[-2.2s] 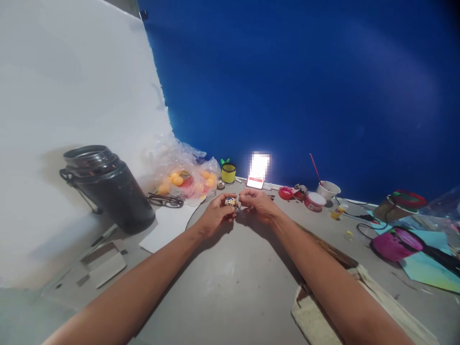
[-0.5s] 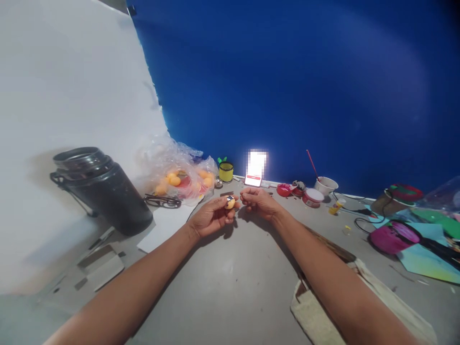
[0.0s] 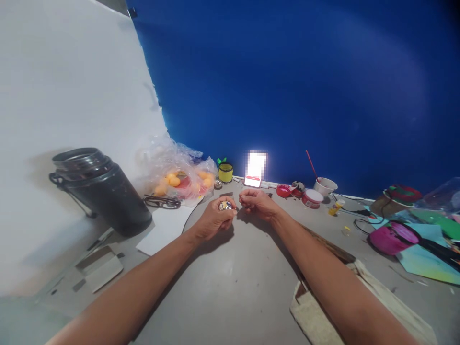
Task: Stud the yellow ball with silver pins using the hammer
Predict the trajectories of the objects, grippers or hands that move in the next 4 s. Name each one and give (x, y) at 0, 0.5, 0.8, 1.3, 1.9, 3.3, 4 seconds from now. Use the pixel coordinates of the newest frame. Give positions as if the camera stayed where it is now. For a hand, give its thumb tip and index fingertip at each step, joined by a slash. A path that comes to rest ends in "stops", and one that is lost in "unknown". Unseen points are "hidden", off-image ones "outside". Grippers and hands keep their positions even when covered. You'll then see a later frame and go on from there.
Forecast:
claw hammer with wooden handle: (311, 234) (311, 234) (311, 234) (311, 234) (311, 234) (311, 234) (294, 207)
silver pin: (239, 197) (233, 203) (230, 205) (228, 205) hidden hidden hidden
left hand: (237, 214)/(232, 209) (232, 211)/(231, 208) (232, 209)/(229, 207) (230, 208)/(227, 208) (226, 211)/(226, 210) (224, 212)/(225, 207) (222, 213)/(225, 207)
right hand: (240, 197)/(241, 197) (234, 203)/(235, 203) (230, 207)/(232, 208) (227, 206)/(230, 208) (223, 209)/(227, 210) (232, 200)/(230, 205) (264, 195)/(264, 193)

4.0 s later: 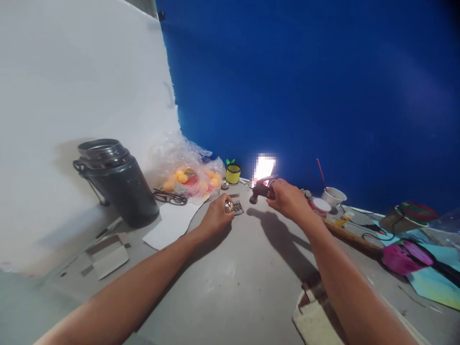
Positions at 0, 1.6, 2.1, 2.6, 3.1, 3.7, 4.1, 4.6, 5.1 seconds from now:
claw hammer with wooden handle: (305, 213) (290, 201) (291, 218) (298, 231) stops
silver pin: hidden hidden hidden hidden hidden hidden (242, 197) (240, 202) (238, 206)
left hand: (227, 213)/(231, 207) (239, 215)/(237, 204) (229, 207)/(231, 197) unknown
right hand: (271, 199)/(271, 196) (262, 199)/(266, 201) (264, 210)/(268, 210) (244, 211)/(244, 211) (244, 207)/(243, 209) (237, 202)/(234, 201) (243, 196)/(244, 196) (241, 203)/(242, 203) (236, 209)/(238, 209)

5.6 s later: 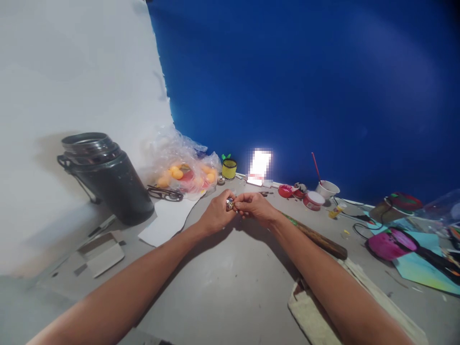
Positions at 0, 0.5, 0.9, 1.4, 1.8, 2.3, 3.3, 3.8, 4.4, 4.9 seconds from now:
claw hammer with wooden handle: (294, 223) (294, 223) (294, 223) (287, 212) (284, 193) (282, 199) (295, 201) (291, 209) (290, 222) (290, 222)
left hand: (237, 208)/(233, 206) (232, 209)/(231, 206) (231, 207)/(230, 204) (238, 207)/(233, 201) (231, 207)/(229, 200) (233, 207)/(230, 202) (238, 208)/(236, 203) (243, 212)/(241, 201) (240, 207)/(241, 194) (236, 205)/(239, 193)
right hand: (232, 206)/(234, 207) (230, 206)/(234, 207) (231, 205)/(231, 206) (262, 212)/(267, 209) (260, 185)/(259, 184) (249, 191)/(249, 192) (254, 194)/(255, 193) (264, 203)/(266, 206) (238, 204)/(238, 204) (235, 204)/(235, 202)

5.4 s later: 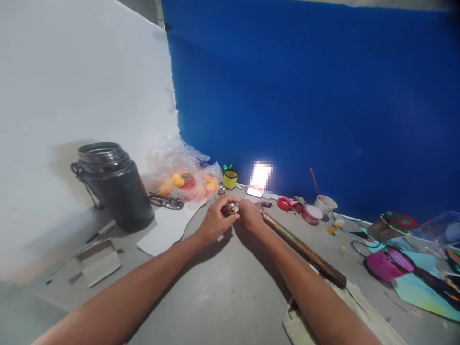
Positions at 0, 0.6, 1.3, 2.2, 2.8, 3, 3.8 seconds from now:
claw hammer with wooden handle: (287, 236) (287, 236) (287, 236) (287, 236) (284, 222) (282, 223) (285, 208)
left hand: (235, 215)/(238, 205) (236, 215)/(231, 209) (233, 221)/(230, 217) (230, 222)/(229, 218) (240, 219)/(236, 213) stops
right hand: (237, 211)/(233, 210) (238, 209)/(239, 208) (233, 216)/(235, 217) (232, 217)/(234, 218) (261, 213)/(268, 215) (264, 223)/(267, 220) (258, 204)/(260, 204)

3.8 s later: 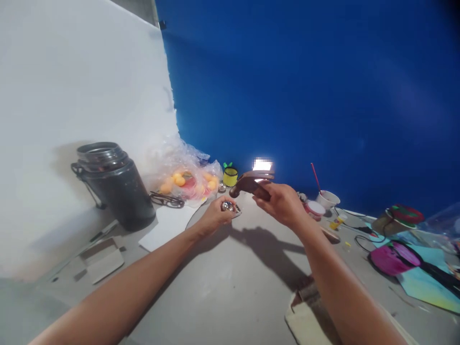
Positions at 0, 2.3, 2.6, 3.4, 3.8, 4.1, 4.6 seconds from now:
yellow ball studded with silver pins: (227, 206) (220, 197) (220, 198) (220, 204) (230, 213) (235, 221) (234, 221)
claw hammer with wooden handle: (284, 203) (291, 229) stops
left hand: (237, 217)/(235, 207) (229, 198)/(223, 196) (228, 199)/(223, 196) (234, 204)/(231, 206) (243, 217)/(240, 220) (250, 225)/(248, 226) (248, 223)/(244, 231)
right hand: (257, 200)/(259, 200) (230, 211)/(226, 213) (229, 209)/(228, 210) (231, 200)/(233, 205) (242, 217)/(238, 214) (253, 221)/(254, 221) (252, 229)/(246, 223)

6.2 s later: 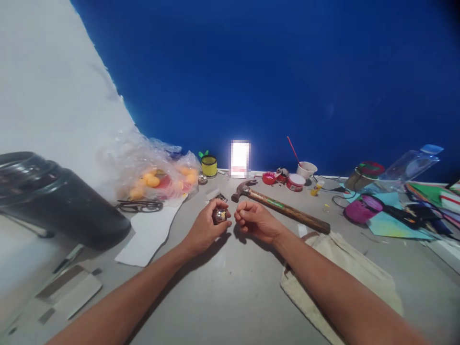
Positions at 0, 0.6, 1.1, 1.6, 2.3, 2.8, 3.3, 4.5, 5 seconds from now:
yellow ball studded with silver pins: (219, 216) (220, 222) (221, 224) (219, 220) (217, 221) (219, 223) (220, 225) (222, 226) (224, 224)
silver pin: (234, 214) (228, 217) (227, 218) (232, 213) (232, 214) (224, 220) (223, 223) hidden hidden
left hand: (230, 223)/(227, 210) (232, 226)/(227, 224) (231, 227)/(228, 224) (230, 228)/(222, 217) (227, 227)/(224, 217) (228, 227)/(222, 226) (227, 231)/(223, 229) (232, 232)/(229, 226) (236, 237)/(233, 213)
right hand: (239, 213)/(239, 212) (230, 219)/(231, 221) (227, 221)/(230, 222) (233, 214)/(235, 214) (233, 215)/(234, 214) (223, 223)/(227, 224) (220, 225)/(226, 228) (222, 218)/(231, 225) (227, 212)/(233, 224)

